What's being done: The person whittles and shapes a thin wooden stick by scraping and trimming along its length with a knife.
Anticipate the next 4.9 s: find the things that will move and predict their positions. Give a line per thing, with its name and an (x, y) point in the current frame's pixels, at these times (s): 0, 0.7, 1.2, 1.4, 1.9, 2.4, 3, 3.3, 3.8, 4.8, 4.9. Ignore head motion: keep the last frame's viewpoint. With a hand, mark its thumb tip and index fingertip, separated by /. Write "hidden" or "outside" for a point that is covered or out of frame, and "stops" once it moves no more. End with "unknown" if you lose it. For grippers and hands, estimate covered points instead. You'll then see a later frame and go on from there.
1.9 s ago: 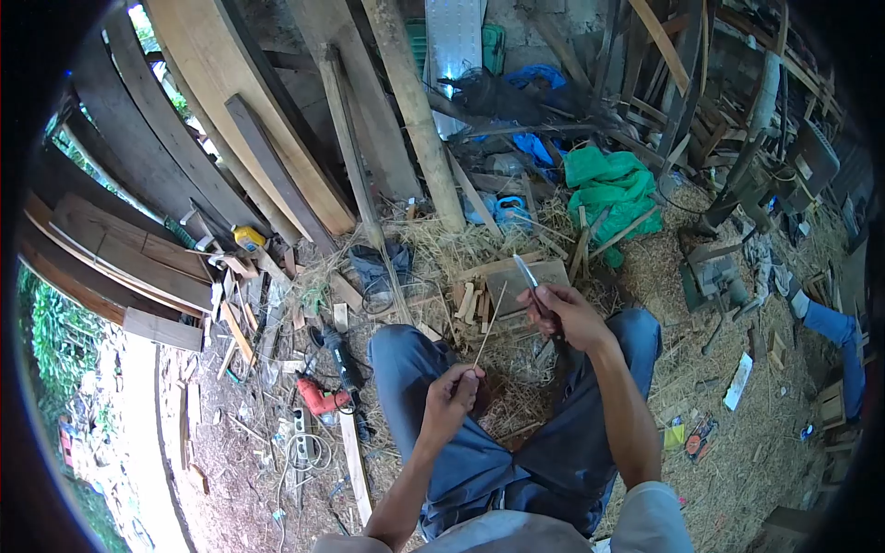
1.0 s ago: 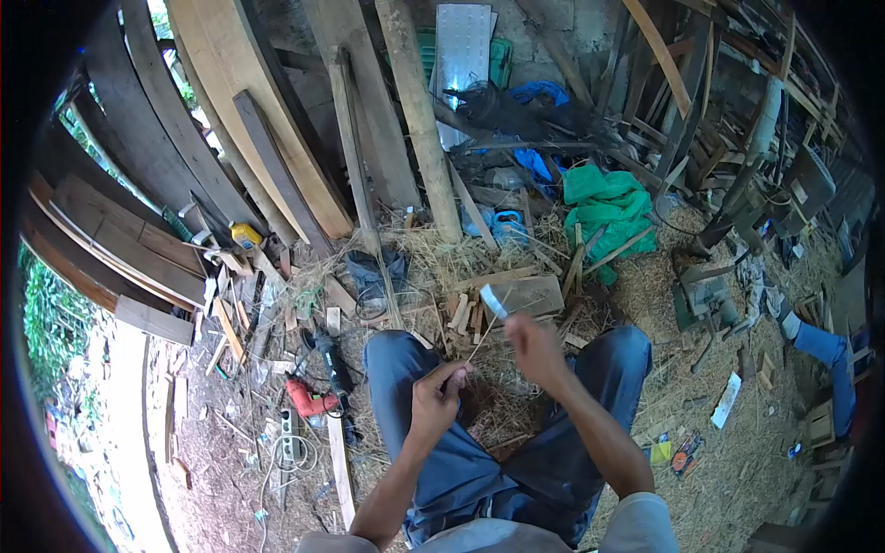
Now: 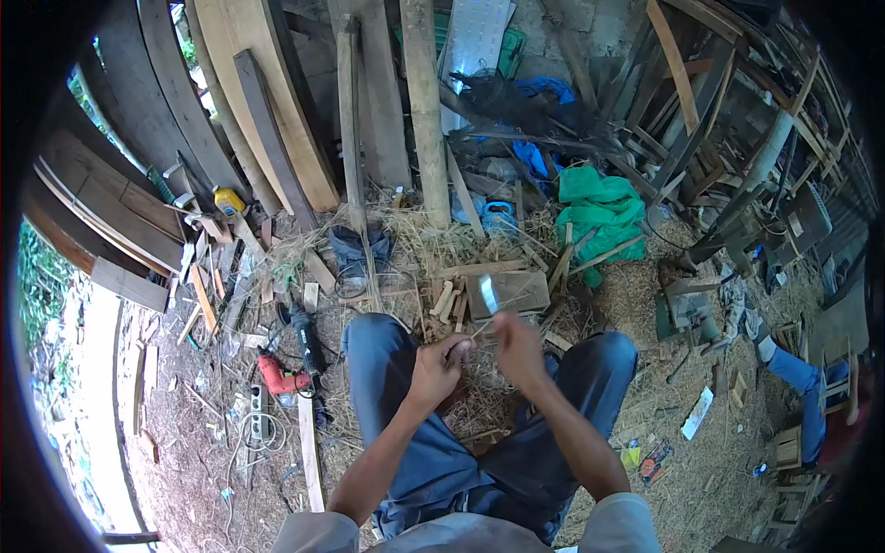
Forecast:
small knife with dark handle: (496, 315) (494, 314) (490, 324) (513, 323) (530, 306) (478, 344) (488, 323) (496, 321) (501, 319) (491, 330) (494, 319)
thin wooden stick: (491, 321) (489, 323) (475, 324) (472, 318) (492, 345) (481, 320) (472, 314) (478, 320) stops
left hand: (466, 344)/(470, 341) (468, 347)/(474, 352) (453, 313)/(460, 311) (449, 318)/(456, 317) (467, 380)/(470, 380) (461, 353)/(472, 345) (451, 354)/(465, 349) (455, 357)/(469, 352) (459, 358)/(471, 355) stops
right hand: (507, 318)/(507, 320) (496, 322)/(496, 320) (475, 336)/(480, 333) (494, 324)/(493, 325) (516, 305)/(516, 309) (483, 345)/(476, 337) (490, 332)/(490, 326) (498, 317)/(500, 318) (503, 320)/(502, 317) (492, 330)/(491, 324) (498, 323)/(499, 320)

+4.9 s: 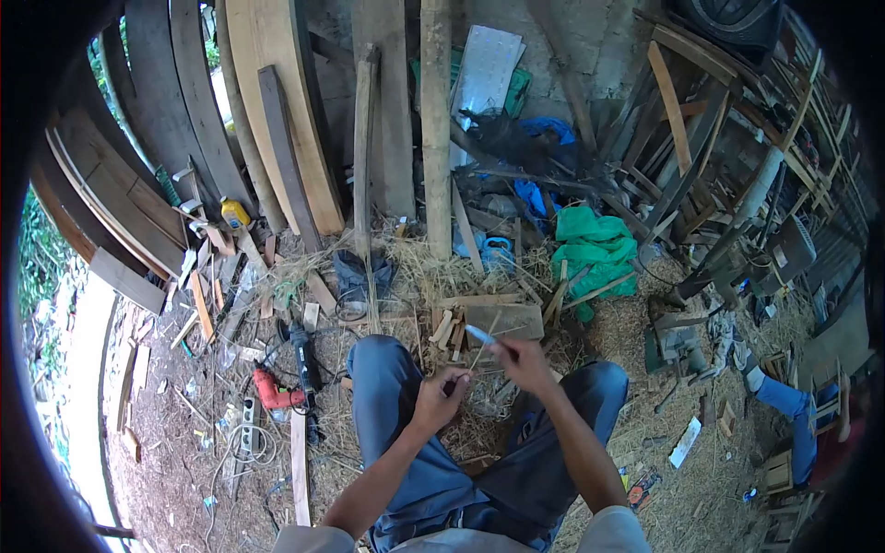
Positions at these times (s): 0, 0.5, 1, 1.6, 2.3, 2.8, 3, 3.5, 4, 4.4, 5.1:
small knife with dark handle: (495, 344) (496, 353) (503, 346) (499, 365) (502, 343) (475, 368) (488, 350) (484, 358) (503, 343) (478, 371) (485, 364)
right hand: (499, 348)/(499, 346) (496, 352)/(495, 360) (505, 349)/(497, 353) (499, 349)/(489, 360) (504, 343)/(488, 351) (477, 367)/(471, 362) (490, 351)/(486, 345) (487, 356)/(483, 360) (502, 343)/(495, 346) (476, 374)/(476, 370) (486, 364)/(488, 364)

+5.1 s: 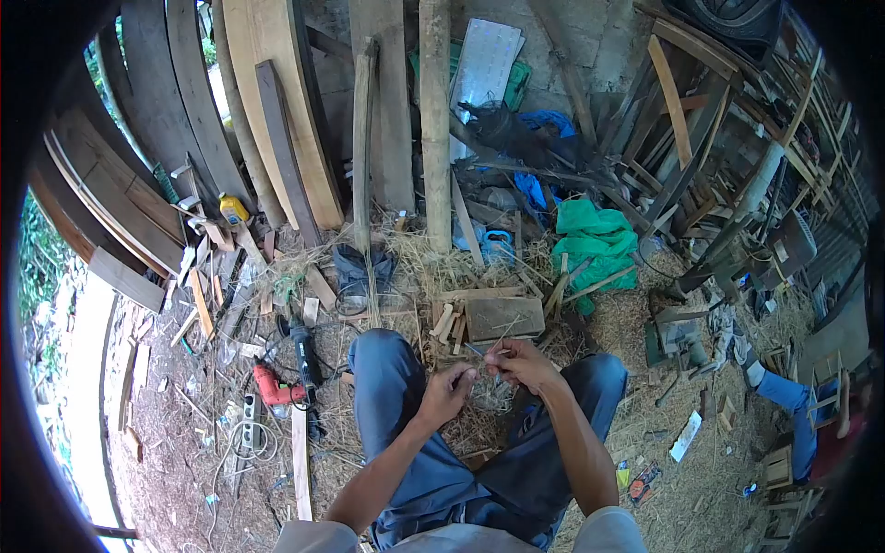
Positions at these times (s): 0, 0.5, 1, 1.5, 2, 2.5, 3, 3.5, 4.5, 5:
small knife with dark handle: (487, 358) (543, 325) (516, 325) (489, 357) (555, 308) (549, 311) (487, 343) (515, 326) (487, 347) (493, 348)
thin wooden stick: (495, 346) (482, 355) (486, 349) (496, 347) (485, 352) (488, 351) (462, 323) (471, 331) (497, 337) (501, 338)
left hand: (472, 373)/(475, 376) (459, 381)/(461, 384) (467, 379)/(469, 379) (473, 376)/(472, 374) (466, 380)/(464, 379) (465, 381)/(464, 377) (456, 333)/(458, 334) (421, 328)/(425, 330) (467, 364)/(466, 363) (474, 367)/(472, 368)
right hand: (488, 358)/(490, 357) (531, 327)/(529, 333) (517, 327)/(513, 324) (492, 354)/(493, 359) (558, 311)/(554, 307) (543, 316)/(537, 321) (490, 345)/(484, 342) (511, 331)/(511, 330) (490, 349)/(483, 349) (494, 349)/(492, 353)

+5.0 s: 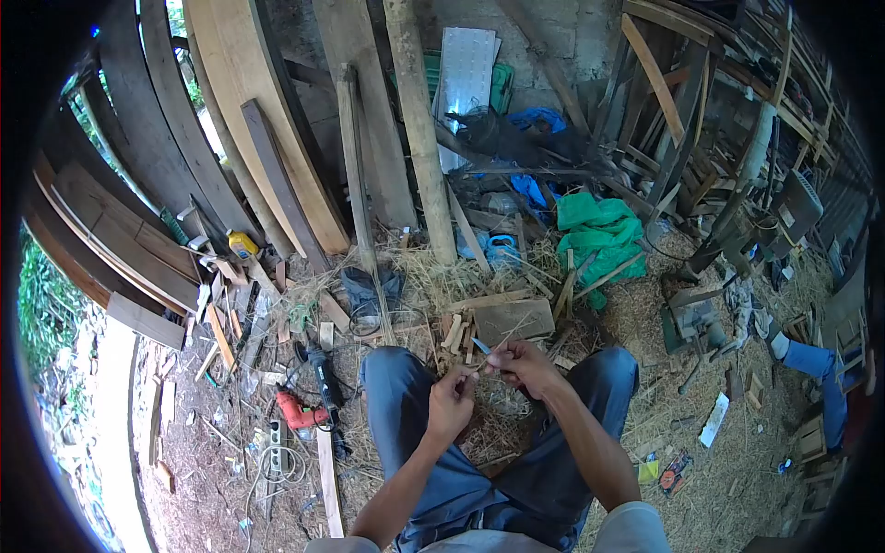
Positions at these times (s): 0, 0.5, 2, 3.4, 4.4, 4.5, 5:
small knife with dark handle: (492, 355) (540, 326) (510, 342) (500, 340) (524, 328) (524, 328) (478, 355)
thin wooden stick: (499, 344) (498, 362) (501, 356) (496, 350) (497, 362) (497, 361) (485, 345)
left hand: (475, 376)/(474, 377) (470, 394)/(467, 394) (474, 388)/(473, 387) (475, 380)/(475, 383) (473, 392)/(471, 396) (472, 394)/(471, 397) (463, 381)/(465, 385)
right hand: (493, 356)/(492, 360) (536, 319)/(535, 328) (512, 340)/(513, 349) (502, 340)/(501, 345) (524, 329)/(526, 336) (528, 327)/(529, 333) (479, 359)/(477, 361)

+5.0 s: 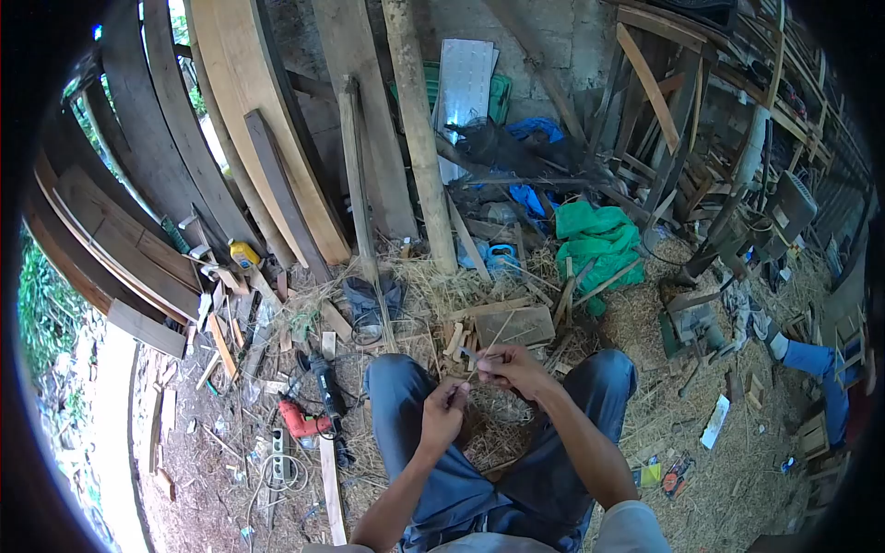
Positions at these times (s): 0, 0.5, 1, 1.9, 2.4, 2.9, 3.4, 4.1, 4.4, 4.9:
small knife with dark handle: (481, 359) (485, 362) (519, 338) (528, 328) (503, 343) (498, 356) (490, 359) (521, 332) (542, 321) (479, 365)
thin wooden stick: (488, 350) (494, 349) (504, 360) (486, 358) (496, 355) (493, 360) (482, 348) (498, 366) (472, 356) (496, 346)
left hand: (467, 385)/(469, 390) (474, 384)/(475, 389) (481, 392)/(487, 399) (462, 389)/(468, 398) (472, 386)/(479, 394) (471, 391)/(474, 397) (461, 383)/(459, 387) (472, 398)/(469, 398) (450, 391)/(449, 397) (473, 381)/(481, 393)
right hand: (482, 364)/(481, 365) (486, 366)/(488, 373) (518, 338)/(522, 347) (531, 329)/(529, 336) (503, 344)/(503, 351) (498, 360)/(499, 365) (491, 362)/(487, 363) (523, 332)/(526, 341) (542, 321)/(540, 325) (482, 367)/(483, 376)

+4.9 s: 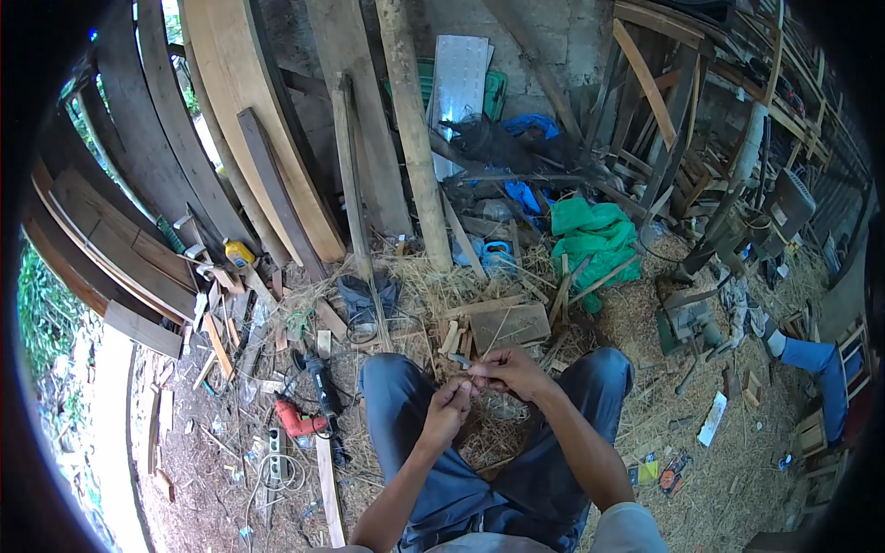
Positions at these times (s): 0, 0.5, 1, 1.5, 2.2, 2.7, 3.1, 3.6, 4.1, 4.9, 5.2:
small knife with dark handle: (473, 365) (490, 353) (505, 338) (534, 327) (517, 330) (515, 341) (512, 342) (511, 342) (568, 317) (506, 351) (508, 354)
thin wooden stick: (489, 346) (497, 349) (498, 352) (497, 365) (489, 366) (471, 332) (472, 357) (459, 339) (511, 341) (517, 329) (517, 336)
left hand: (467, 382)/(475, 393) (480, 381)/(486, 392) (479, 385)/(484, 398) (469, 396)/(470, 409) (460, 401)/(459, 398) (464, 364)/(472, 366) (460, 347)/(461, 345) (449, 340)/(455, 341) (459, 365)/(462, 365) (498, 360)/(502, 361) (498, 369)/(498, 367)
right hand: (476, 367)/(477, 377) (487, 359)/(490, 366) (504, 340)/(503, 348) (528, 328)/(530, 335) (516, 330)/(518, 340) (513, 342)/(520, 352) (509, 345)/(512, 346) (501, 348)/(506, 348) (560, 310)/(556, 324) (509, 352)/(500, 348) (510, 352)/(510, 362)

